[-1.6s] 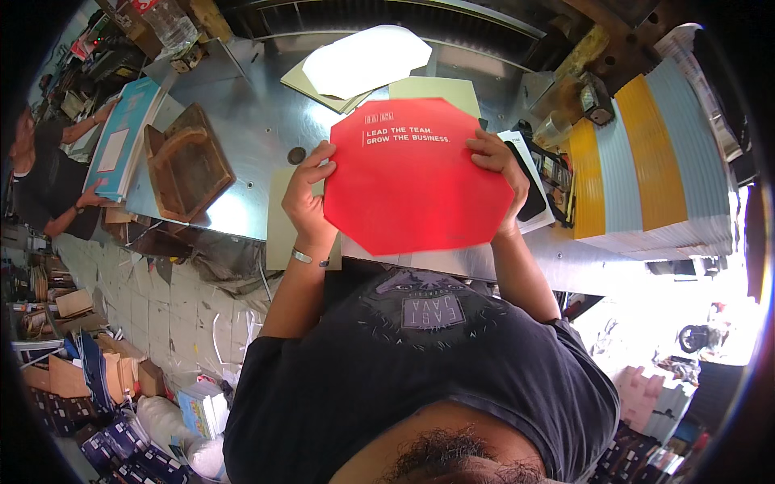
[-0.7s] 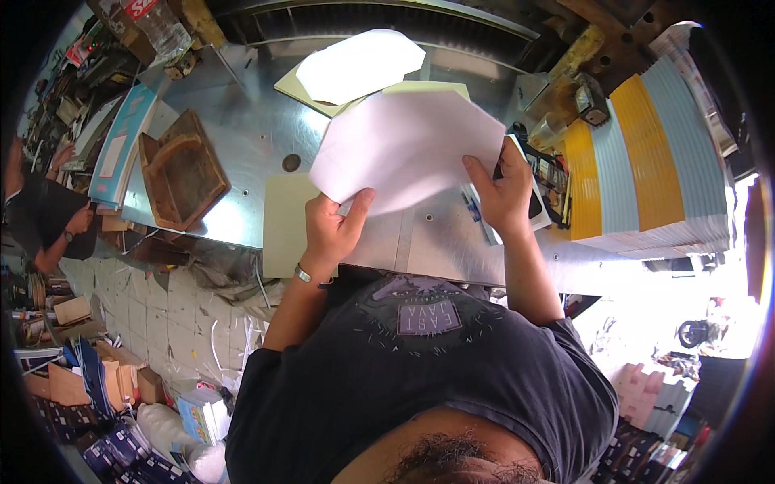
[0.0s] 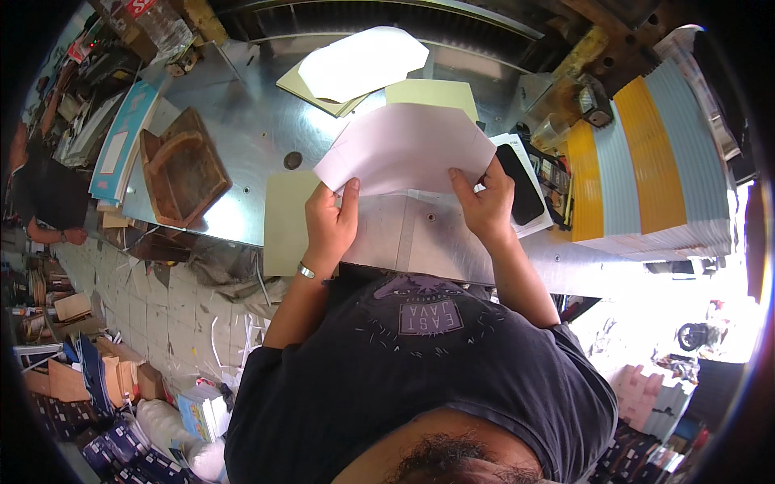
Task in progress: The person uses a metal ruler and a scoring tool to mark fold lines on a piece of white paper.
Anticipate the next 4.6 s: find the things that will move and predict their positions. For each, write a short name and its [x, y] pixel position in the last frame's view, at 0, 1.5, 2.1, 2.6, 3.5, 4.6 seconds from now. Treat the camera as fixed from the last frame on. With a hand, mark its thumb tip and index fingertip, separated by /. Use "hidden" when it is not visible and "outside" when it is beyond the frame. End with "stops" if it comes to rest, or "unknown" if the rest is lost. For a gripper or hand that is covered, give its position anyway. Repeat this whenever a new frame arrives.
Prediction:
octagonal paper sheet, red on one side and white on the other: [406, 150] [343, 200] [323, 202] [306, 199] [293, 210] [304, 199]
olive-green cardboard sheet: [299, 225] hidden [353, 168] [395, 142] stops
left hand: [358, 182]/[352, 169] [304, 219]/[271, 194] [288, 225]/[257, 199] [270, 224]/[241, 200] [263, 233]/[230, 215] [276, 221]/[242, 200]
right hand: [453, 172]/[463, 147] [378, 180]/[378, 142] [354, 184]/[355, 160] [391, 138]/[391, 117] [346, 241]/[331, 220] [358, 224]/[345, 208]

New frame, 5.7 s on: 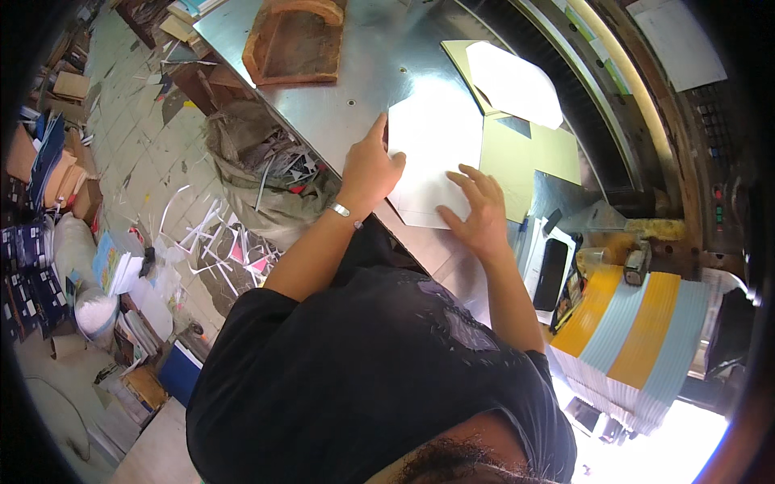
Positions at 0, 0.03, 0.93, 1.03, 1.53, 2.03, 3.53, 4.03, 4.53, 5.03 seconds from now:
octagonal paper sheet, red on one side and white on the other: [436, 155] [434, 154] [430, 158] [429, 158] [416, 159] [392, 168] [405, 171] stops
left hand: [399, 155]/[377, 116] [398, 155]/[377, 117] [384, 128]/[374, 106] [381, 128]/[374, 105] [355, 141]/[346, 123] [318, 162]/[306, 143] [335, 168]/[322, 155] stops
right hand: [442, 210]/[450, 181] [436, 212]/[445, 178] [422, 225]/[435, 189] [419, 223]/[435, 187] [422, 254]/[416, 236] [402, 253]/[404, 217] [391, 247]/[391, 229] stops

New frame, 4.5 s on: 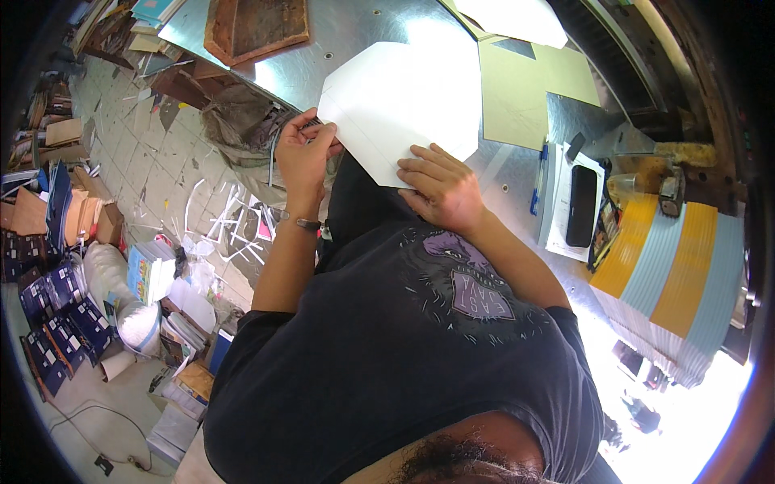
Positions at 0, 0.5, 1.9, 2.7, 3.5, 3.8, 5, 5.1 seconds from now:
octagonal paper sheet, red on one side and white on the other: [403, 111] [404, 110] [413, 101] [424, 89] stops
left hand: [331, 124]/[315, 113] [331, 124]/[314, 112] [348, 109]/[334, 93] [360, 87]/[347, 73] [363, 87]/[350, 68] [364, 85]/[350, 60] [359, 88]/[341, 62] [361, 87]/[342, 62]
right hand: [405, 192]/[403, 175] [406, 192]/[404, 173] [390, 169]/[395, 149] [412, 136]/[409, 122] [401, 150]/[391, 141] [400, 153]/[398, 150] [400, 157]/[394, 147] [401, 158]/[393, 147]

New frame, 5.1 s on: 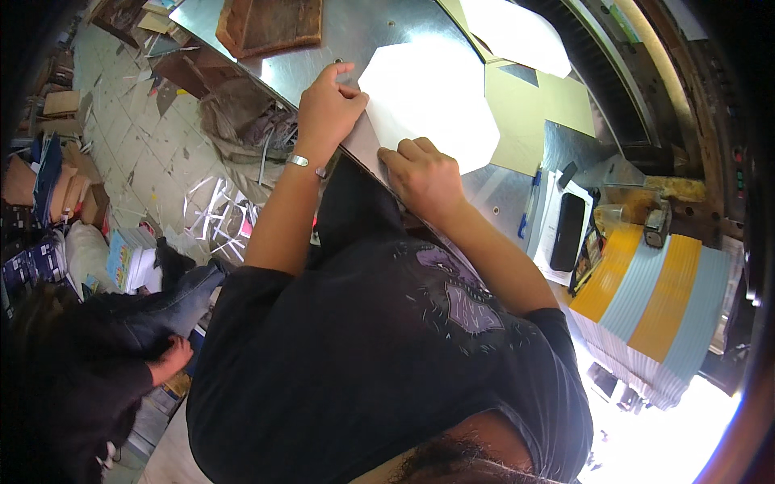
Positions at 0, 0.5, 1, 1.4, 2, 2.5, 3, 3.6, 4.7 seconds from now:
octagonal paper sheet, red on one side and white on the other: [429, 106] [428, 104] [424, 109] [423, 109] [402, 105] [414, 111] [410, 107] [433, 114] [429, 115]
left hand: [365, 97]/[349, 69] [366, 93]/[355, 63] [365, 105]/[362, 97] [362, 129]/[358, 98] [345, 134]/[342, 95] [355, 148]/[348, 104] [360, 147]/[342, 95] [376, 143]/[372, 95] [373, 152]/[368, 104]
right hand: [397, 171]/[391, 160] [392, 168]/[386, 154] [392, 191]/[389, 166] [381, 197]/[382, 166] [550, 266]/[568, 255] [588, 223]/[606, 213] [667, 431]/[673, 434] [645, 419]/[652, 421] [415, 243]/[433, 203]

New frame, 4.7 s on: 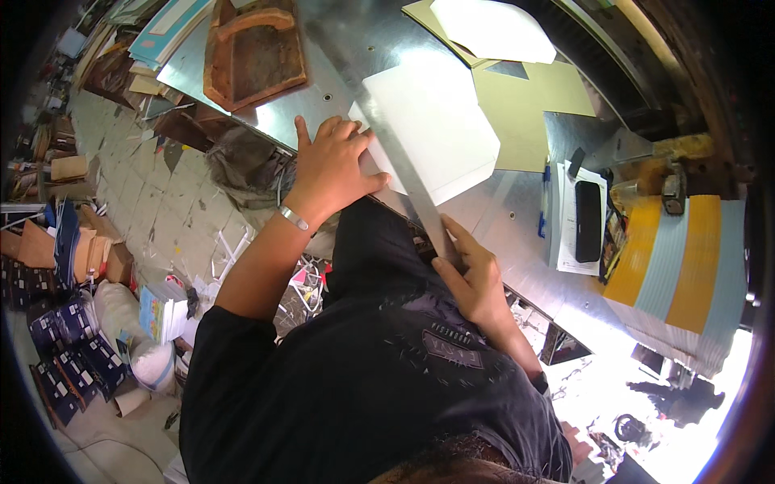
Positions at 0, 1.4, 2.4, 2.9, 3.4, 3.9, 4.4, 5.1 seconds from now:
long metal ruler: [390, 145] [374, 151] [378, 146] [382, 165] [377, 169] stops
wooden block with handle: [253, 51] [253, 51] [228, 48] stops
left hand: [380, 181]/[366, 135] [358, 155]/[358, 142] [282, 66]/[261, 48] [386, 169]/[351, 105] [374, 173]/[339, 111] [380, 175]/[344, 109] unknown
right hand: [437, 264]/[447, 221] [385, 157]/[397, 134] [386, 163]/[395, 134] [393, 158]/[395, 135] [408, 141]/[395, 132] stops

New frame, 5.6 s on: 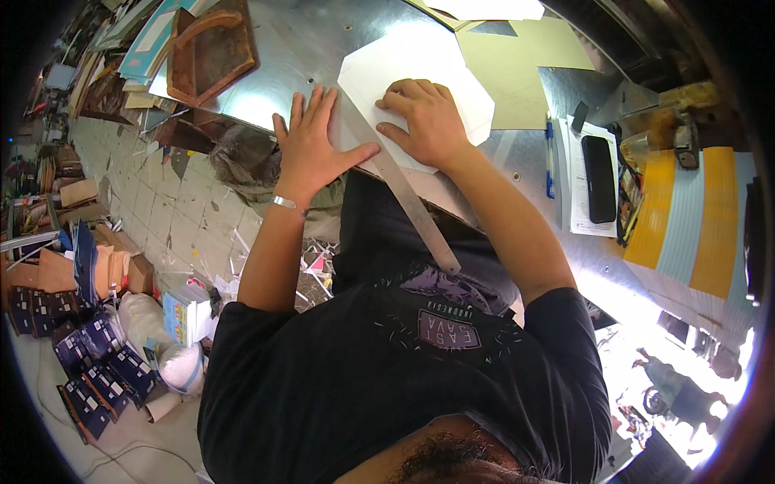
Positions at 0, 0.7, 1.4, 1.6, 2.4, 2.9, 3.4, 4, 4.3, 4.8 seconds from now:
right hand: [383, 127]/[386, 107] [382, 132]/[387, 104] [379, 134]/[384, 105] [379, 133]/[386, 106] [380, 132]/[385, 105] [378, 134]/[383, 106] [387, 97]/[383, 84] [388, 140]/[378, 105] stops

